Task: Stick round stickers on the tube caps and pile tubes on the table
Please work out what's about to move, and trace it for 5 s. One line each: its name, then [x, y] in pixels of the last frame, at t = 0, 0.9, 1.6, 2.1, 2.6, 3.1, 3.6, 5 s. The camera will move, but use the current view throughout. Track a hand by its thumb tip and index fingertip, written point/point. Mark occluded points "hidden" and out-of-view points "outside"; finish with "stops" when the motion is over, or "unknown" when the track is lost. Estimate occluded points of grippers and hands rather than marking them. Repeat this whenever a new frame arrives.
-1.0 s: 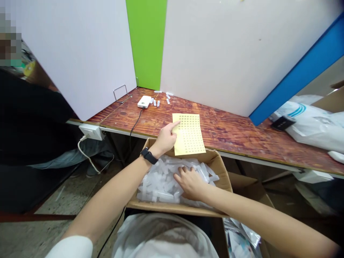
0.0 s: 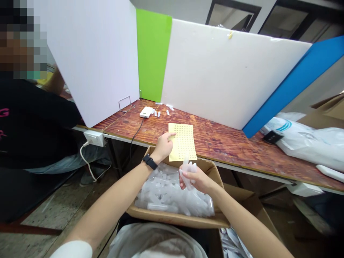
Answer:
yellow sticker sheet: [182, 142] [184, 164] [180, 161] [180, 161] [179, 156] [181, 163] [179, 161] [187, 154]
bunch of white plastic tubes: [188, 173] [183, 170] [200, 159] [207, 161] [195, 166] [186, 155] [189, 161] [168, 140]
left hand: [170, 142]/[176, 133] [175, 147]/[171, 133] [197, 156]/[194, 170] [200, 154]/[196, 161] [200, 154]/[200, 155] [196, 155]/[192, 152] [200, 164]/[200, 160] [181, 146]/[176, 142]
right hand: [184, 173]/[181, 175] [188, 172]/[182, 165] [203, 154]/[202, 152] [219, 159]/[210, 154] [189, 169]/[191, 153] [182, 175]/[196, 148] [187, 170]/[193, 149] [201, 141]/[198, 143]

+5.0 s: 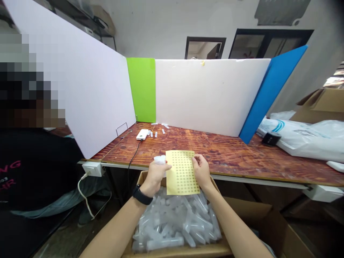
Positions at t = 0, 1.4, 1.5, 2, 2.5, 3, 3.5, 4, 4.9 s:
yellow sticker sheet: [182, 173] [181, 168] [179, 169] [185, 170] [186, 189] [178, 186] [172, 180] [179, 190] [176, 170]
bunch of white plastic tubes: [160, 161] [166, 163] [167, 164] [167, 162] [175, 169] [176, 171] [177, 172] [175, 174] [160, 159]
left hand: [173, 165]/[169, 162] [179, 166]/[173, 163] [179, 166]/[173, 162] [179, 165]/[174, 162] [181, 172]/[178, 165] [178, 173]/[178, 168] [177, 172]/[178, 169] [179, 176]/[178, 172] [174, 162]/[167, 155]
right hand: [193, 157]/[192, 159] [181, 167]/[180, 167] [181, 166]/[178, 166] [183, 165]/[183, 168] [186, 163]/[185, 167] [185, 165]/[184, 167] [184, 164]/[185, 169] [181, 167]/[178, 168] [177, 164]/[175, 162]

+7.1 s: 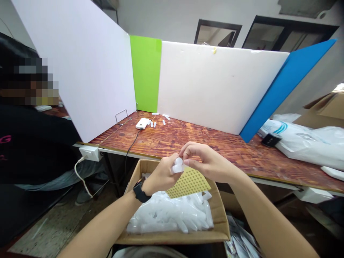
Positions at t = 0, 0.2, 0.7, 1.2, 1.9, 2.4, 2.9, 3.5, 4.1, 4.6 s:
yellow sticker sheet: [188, 182] [186, 184] [181, 185] [185, 186] [174, 164] [172, 167] [178, 171] [182, 185] [180, 185] [184, 190]
bunch of white plastic tubes: [178, 166] [179, 167] [180, 167] [176, 160] [160, 149] [160, 151] [163, 152] [176, 164] [177, 166] [179, 167]
left hand: [184, 170]/[182, 168] [183, 171]/[183, 169] [182, 172]/[183, 169] [182, 169]/[179, 162] [175, 155]/[171, 150] [173, 155]/[168, 150] [172, 156]/[167, 152] [180, 169]/[182, 164] [178, 170]/[182, 167] [182, 173]/[182, 168]
right hand: [185, 161]/[185, 165] [187, 160]/[185, 162] [184, 159]/[183, 160] [188, 153]/[186, 150] [180, 155]/[175, 156] [179, 156]/[174, 156] [183, 154]/[183, 156] [185, 164]/[183, 169] [184, 163]/[182, 166] [182, 159]/[185, 157]

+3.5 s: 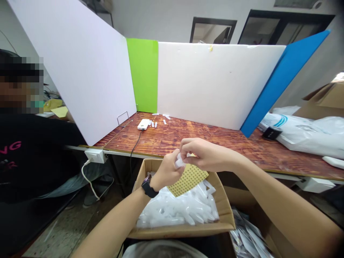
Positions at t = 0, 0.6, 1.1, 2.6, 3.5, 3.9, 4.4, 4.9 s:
yellow sticker sheet: [187, 179] [184, 179] [188, 184] [177, 162] [179, 195] [174, 196] stops
bunch of white plastic tubes: [180, 161] [181, 162] [182, 163] [163, 149] [177, 157] [176, 157] [177, 158] [179, 160]
left hand: [184, 165]/[185, 160] [182, 165]/[185, 162] [186, 168]/[186, 164] [176, 151]/[172, 148] [180, 168]/[181, 160] [180, 170]/[181, 155] [181, 170]/[182, 150] [180, 171]/[182, 151]
right hand: [188, 159]/[187, 164] [188, 159]/[186, 161] [185, 155]/[188, 153] [181, 152]/[178, 153] [183, 154]/[183, 156] [182, 158]/[182, 161] [183, 159]/[183, 161] [183, 162]/[181, 160]

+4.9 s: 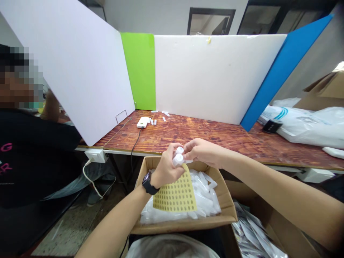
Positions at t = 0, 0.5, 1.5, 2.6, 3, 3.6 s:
yellow sticker sheet: [176, 191] [176, 188] [178, 170] [177, 170] [177, 167] [180, 173]
bunch of white plastic tubes: [180, 156] [181, 155] [174, 142] hidden hidden hidden
white plastic tube: hidden hidden hidden hidden [194, 193] [192, 168]
left hand: [181, 168]/[182, 148] [182, 167]/[183, 146] [174, 174]/[183, 157] [170, 151]/[175, 149] [167, 149]/[171, 146] [184, 165]/[192, 158]
right hand: [183, 158]/[182, 157] [184, 153]/[182, 155] [170, 130]/[174, 134] [195, 207]/[191, 200] [195, 198]/[193, 196] [200, 174]/[200, 171]

